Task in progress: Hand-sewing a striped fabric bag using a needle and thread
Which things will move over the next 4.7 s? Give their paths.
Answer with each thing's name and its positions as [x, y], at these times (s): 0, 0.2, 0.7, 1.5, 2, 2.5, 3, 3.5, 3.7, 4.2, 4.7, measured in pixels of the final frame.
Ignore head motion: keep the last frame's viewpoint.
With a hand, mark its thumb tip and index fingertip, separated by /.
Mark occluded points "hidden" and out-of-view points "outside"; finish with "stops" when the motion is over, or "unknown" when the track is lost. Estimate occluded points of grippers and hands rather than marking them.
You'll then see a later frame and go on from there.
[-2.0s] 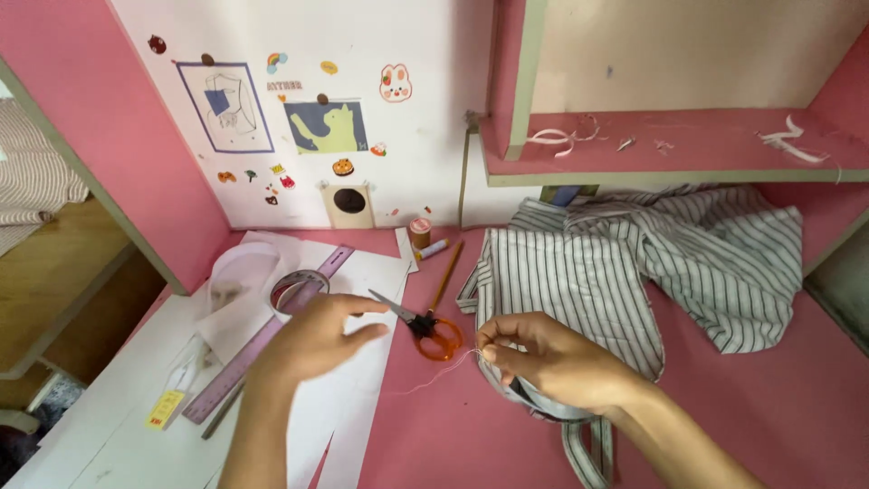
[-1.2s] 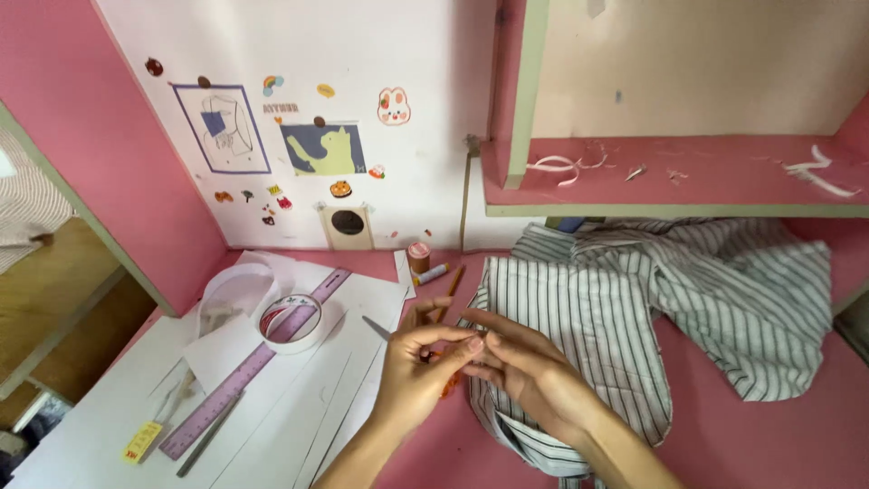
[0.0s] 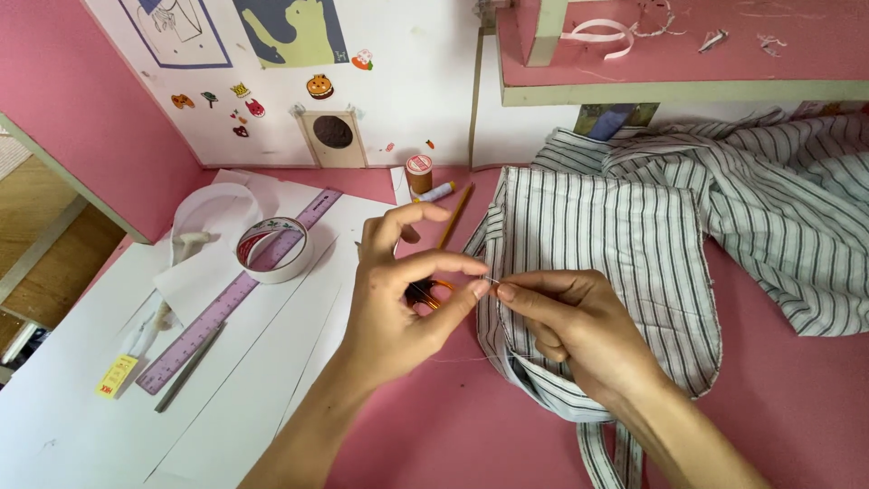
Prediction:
sewing needle with white thread: [490, 281] [493, 282] [489, 294] [486, 293] [490, 284] [490, 285] [487, 288] [492, 294] [496, 292] [490, 288] [501, 243]
left hand: [482, 280]/[485, 268] [484, 285]/[491, 283] [479, 292]/[488, 293] [475, 288]/[486, 290] [478, 285]/[483, 279] [474, 297]/[482, 289] [475, 286]/[482, 279] [486, 291]/[489, 294] [481, 282]/[476, 287] [476, 281]/[469, 299] [354, 208]/[366, 236]
right hand: [503, 295]/[490, 290] [503, 293]/[491, 291] [497, 305]/[485, 304] [498, 304]/[488, 302] [502, 294]/[490, 290] [498, 294]/[485, 294] [496, 296]/[486, 297] [493, 300]/[483, 300] [513, 275]/[496, 305] [496, 299]/[488, 296] [661, 290]/[628, 285]

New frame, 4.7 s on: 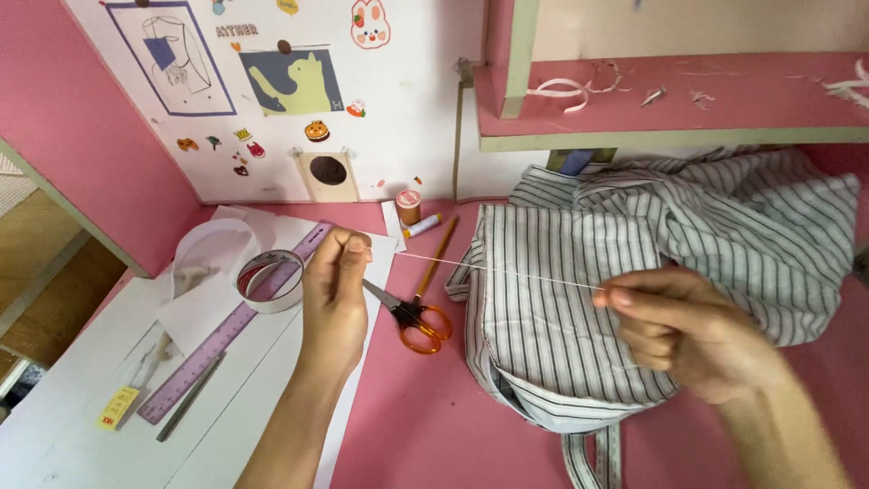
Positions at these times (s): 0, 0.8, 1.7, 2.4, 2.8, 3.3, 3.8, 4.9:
sewing needle with white thread: [482, 269] [454, 285] [462, 287] [460, 295] [460, 299] [468, 293] stops
left hand: [355, 241]/[365, 266] [408, 259]/[406, 285] [450, 296]/[450, 307] [471, 306]/[466, 316] [470, 306]/[461, 308] [468, 306]/[455, 285] [456, 306]/[454, 314] [452, 298]/[461, 299]
right hand: [620, 306]/[593, 303] [763, 315]/[726, 298] [477, 289]/[459, 287] [466, 311]/[456, 309] [468, 309]/[460, 307] [474, 301]/[467, 299] [478, 298]/[471, 300] [476, 300]/[471, 291]

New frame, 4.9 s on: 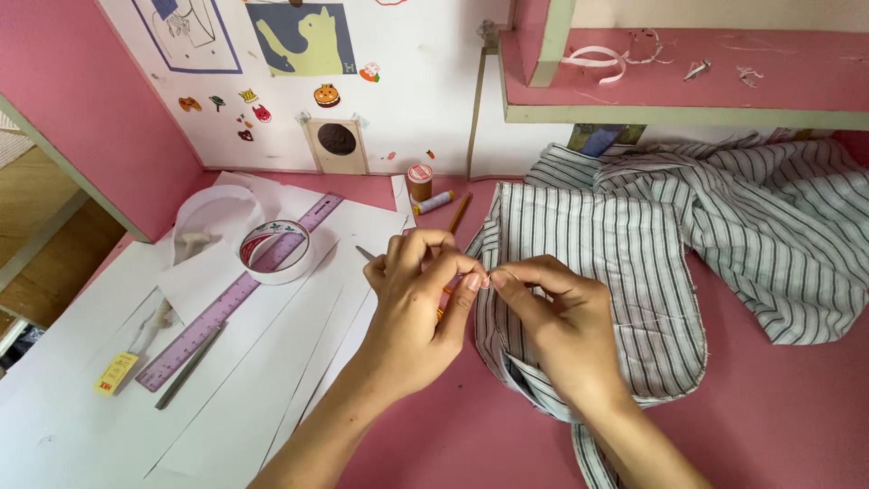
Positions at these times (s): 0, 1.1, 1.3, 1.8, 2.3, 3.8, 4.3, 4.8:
sewing needle with white thread: [487, 278] [496, 285] [488, 285] [471, 270] [487, 266] [527, 308] [488, 273] [491, 279]
left hand: [472, 279]/[481, 280] [483, 273]/[489, 275] [465, 265]/[475, 266] [452, 252]/[461, 252] [513, 299]/[513, 315] [549, 351]/[544, 364] [478, 275]/[485, 271] [480, 278]/[485, 279]
right hand: [496, 281]/[491, 272] [499, 284]/[502, 295] [500, 281]/[480, 284] [486, 293]/[475, 289] [503, 285]/[493, 276] [521, 266]/[503, 263] [502, 291]/[497, 271] [500, 291]/[493, 273]

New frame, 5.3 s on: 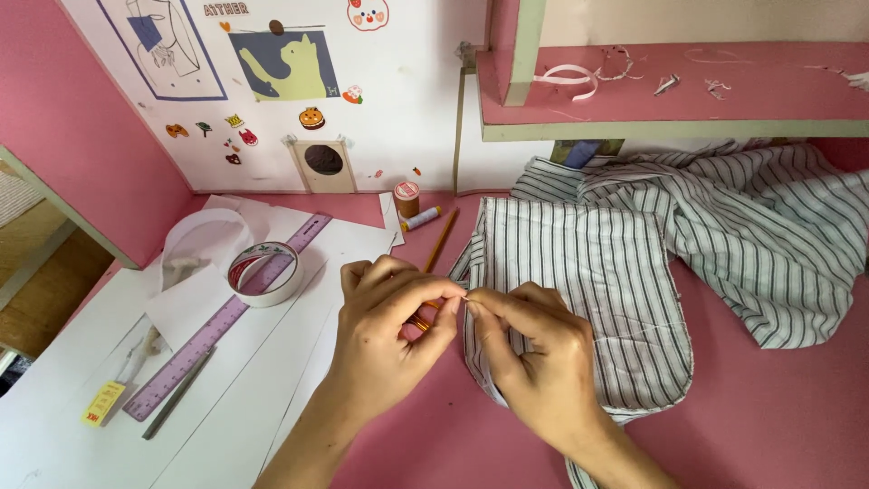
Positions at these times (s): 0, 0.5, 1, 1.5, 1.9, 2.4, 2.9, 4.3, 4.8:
left hand: [453, 296]/[458, 303] [460, 304]/[465, 295] [434, 278]/[440, 284] [449, 290]/[462, 290] [462, 300]/[467, 274] [451, 302]/[453, 308] [463, 297]/[477, 286] [461, 303]/[457, 305] [470, 301]/[476, 295]
right hand: [480, 311]/[472, 293] [480, 311]/[466, 290] [480, 305]/[463, 301] [462, 315]/[451, 301] [475, 302]/[465, 304] [474, 303]/[466, 312] [476, 303]/[463, 299] [479, 302]/[475, 300] [487, 296]/[484, 296]

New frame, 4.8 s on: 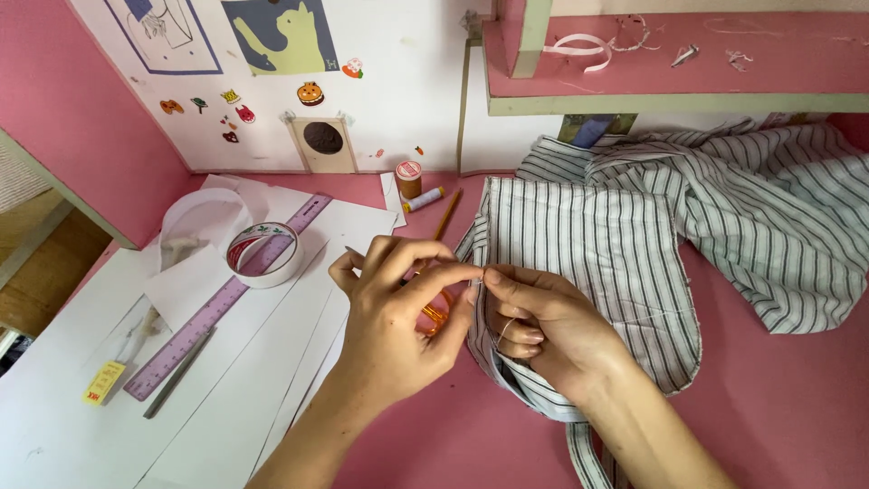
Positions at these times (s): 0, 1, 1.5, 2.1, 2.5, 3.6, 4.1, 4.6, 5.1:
sewing needle with white thread: [481, 281] [481, 267] [489, 273] [504, 288] [507, 293] [508, 303] [484, 278] [479, 278] [475, 279]
left hand: [473, 284]/[479, 278] [454, 297]/[471, 263] [503, 309]/[502, 312] [512, 321]/[508, 326] [511, 323]/[504, 335] [514, 339]/[504, 352] [482, 293]/[486, 288] [466, 272]/[472, 273] [458, 271]/[467, 285]
right hand: [491, 279]/[487, 279] [488, 276]/[477, 264] [493, 275]/[485, 264] [502, 271]/[494, 263] [506, 269]/[495, 262] [510, 271]/[498, 264] [498, 280]/[486, 271] [492, 281]/[481, 270] [490, 283]/[479, 269]

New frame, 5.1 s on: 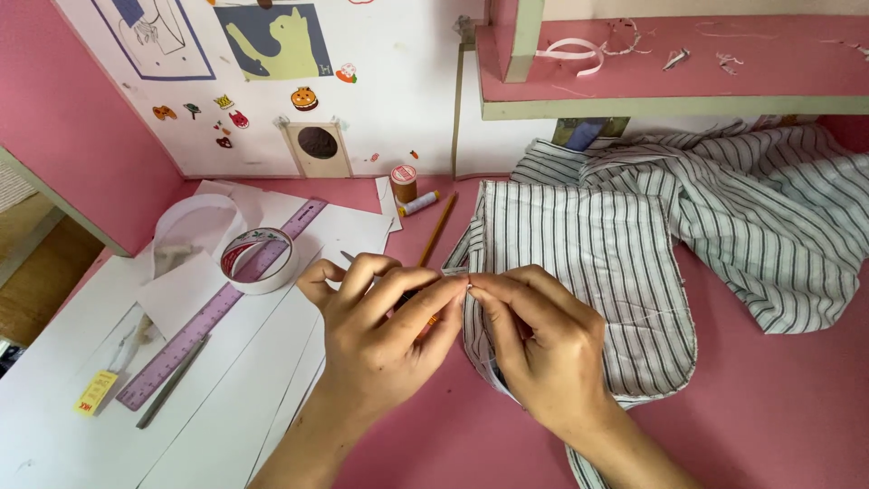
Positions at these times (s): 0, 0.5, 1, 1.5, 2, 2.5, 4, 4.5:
left hand: [451, 278]/[460, 291] [453, 275]/[460, 286] [445, 275]/[451, 291] [444, 280]/[455, 287] [443, 297]/[458, 294] [465, 285]/[467, 280] [456, 282]/[459, 289] [343, 225]/[349, 225]
right hand: [484, 290]/[473, 275] [480, 290]/[469, 276] [477, 291]/[468, 280] [480, 288]/[465, 282] [477, 294]/[460, 291] [474, 294]/[458, 287] [468, 294]/[457, 301] [565, 279]/[550, 283]

